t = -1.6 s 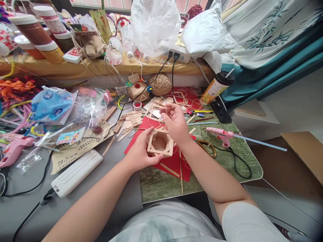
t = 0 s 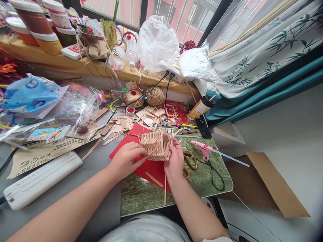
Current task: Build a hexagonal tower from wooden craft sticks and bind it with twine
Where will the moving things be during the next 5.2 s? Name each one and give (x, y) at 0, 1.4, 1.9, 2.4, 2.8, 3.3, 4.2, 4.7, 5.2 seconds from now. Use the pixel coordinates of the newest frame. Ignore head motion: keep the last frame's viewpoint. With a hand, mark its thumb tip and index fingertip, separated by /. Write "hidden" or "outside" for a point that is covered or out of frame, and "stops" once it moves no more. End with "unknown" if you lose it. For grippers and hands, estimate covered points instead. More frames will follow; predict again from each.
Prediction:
wooden craft stick tower: (156, 146) (158, 147) (156, 145) (152, 140) (146, 133) (142, 134) (139, 133) (140, 134) (139, 135)
length of thin twine: (136, 138) (173, 161) (162, 164) (158, 150) (156, 149) (153, 146) (154, 146) (155, 148) (152, 151)
left hand: (147, 157)/(148, 156) (150, 166)/(147, 136) (150, 161)/(147, 133) (148, 158)/(139, 128) (142, 149)/(134, 126) (140, 148)/(133, 124) (136, 148)/(130, 122) (136, 150)/(130, 122) (140, 150)/(131, 123)
right hand: (171, 144)/(172, 139) (161, 180)/(164, 170) (155, 169)/(153, 167) (159, 159)/(153, 160) (160, 145)/(154, 146) (155, 141)/(149, 141) (155, 141)/(156, 138) (150, 145)/(155, 129) (148, 146)/(151, 132)

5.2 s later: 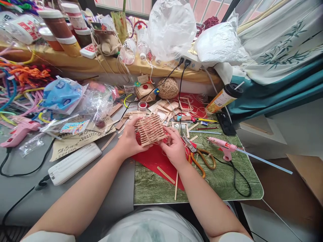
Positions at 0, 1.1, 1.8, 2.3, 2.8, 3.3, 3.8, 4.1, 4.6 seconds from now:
wooden craft stick tower: (150, 130) (152, 133) (152, 136) (153, 136) (152, 136) (153, 137) (155, 134) (158, 138) (160, 149)
left hand: (151, 145)/(141, 117) (149, 143)/(145, 124) (148, 147)/(146, 125) (149, 147)/(149, 126) (146, 145)/(148, 128) (147, 145)/(149, 129) (149, 145)/(144, 117) (151, 156)/(148, 120) (150, 160)/(154, 130)
right hand: (159, 141)/(163, 126) (160, 142)/(164, 131) (160, 146)/(166, 124) (159, 141)/(160, 123) (159, 141)/(160, 126) (158, 141)/(160, 125) (161, 143)/(168, 123) (167, 152)/(175, 130) (171, 176)/(175, 154)

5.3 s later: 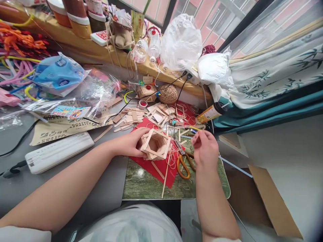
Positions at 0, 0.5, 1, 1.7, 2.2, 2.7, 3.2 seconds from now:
wooden craft stick tower: (155, 144) (154, 148) (162, 145) (160, 141) (165, 135) (171, 134) (175, 134)
length of thin twine: (174, 148) hidden hidden hidden (169, 156) (149, 134) (148, 130)
left hand: (146, 158)/(156, 134) (143, 157)/(154, 136) (156, 163)/(153, 123) (157, 158)/(152, 127) (152, 144)/(151, 128) (142, 129)/(140, 122) (134, 117)/(128, 108)
right hand: (199, 134)/(199, 136) (167, 143)/(171, 135) (175, 140)/(171, 133) (180, 139)/(172, 132) (166, 144)/(176, 129) (173, 143)/(184, 130) (179, 142)/(187, 130)

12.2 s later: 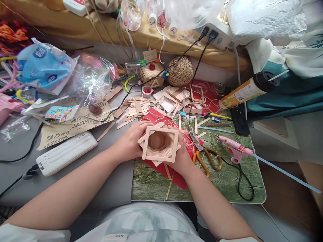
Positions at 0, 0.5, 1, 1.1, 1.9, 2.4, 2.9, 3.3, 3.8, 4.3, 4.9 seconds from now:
wooden craft stick tower: (159, 143) (159, 141) (161, 140) (161, 140) (145, 144) (145, 144) (147, 146) (151, 146) (154, 145) (156, 149) (154, 134)
length of thin twine: (188, 138) (188, 138) (188, 138) (188, 138) (188, 138) (188, 138) (188, 138) (188, 138) hidden hidden (164, 158)
right hand: (156, 157)/(175, 128) (158, 161)/(168, 129) (160, 157)/(172, 127) (160, 161)/(177, 125) (148, 155)/(138, 133) (146, 153)/(137, 133) (148, 161)/(140, 133) (153, 161)/(149, 133) (155, 161)/(168, 137) (164, 160)/(164, 167) (162, 149)/(165, 133)

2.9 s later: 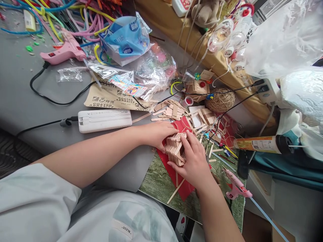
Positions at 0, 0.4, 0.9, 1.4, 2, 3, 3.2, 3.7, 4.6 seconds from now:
wooden craft stick tower: (176, 148) (182, 150) (194, 152) (201, 157) (197, 143) (195, 131) (192, 131) stops
length of thin twine: (186, 128) (186, 128) hidden hidden (189, 166) (189, 166) (188, 166) (188, 165) (186, 164)
left hand: (166, 151)/(179, 137) (169, 152)/(175, 139) (184, 147)/(193, 129) (187, 149)/(196, 137) (184, 141)/(191, 126) (183, 136)/(188, 132) (183, 136)/(187, 131) (181, 137)/(180, 126) (181, 139)/(181, 127)
right hand: (170, 161)/(181, 135) (175, 164)/(194, 140) (179, 165)/(220, 154) (187, 167)/(206, 176) (192, 158)/(220, 149) (185, 145)/(216, 124) (185, 144)/(213, 122) (186, 143)/(207, 127) (184, 144)/(212, 131)

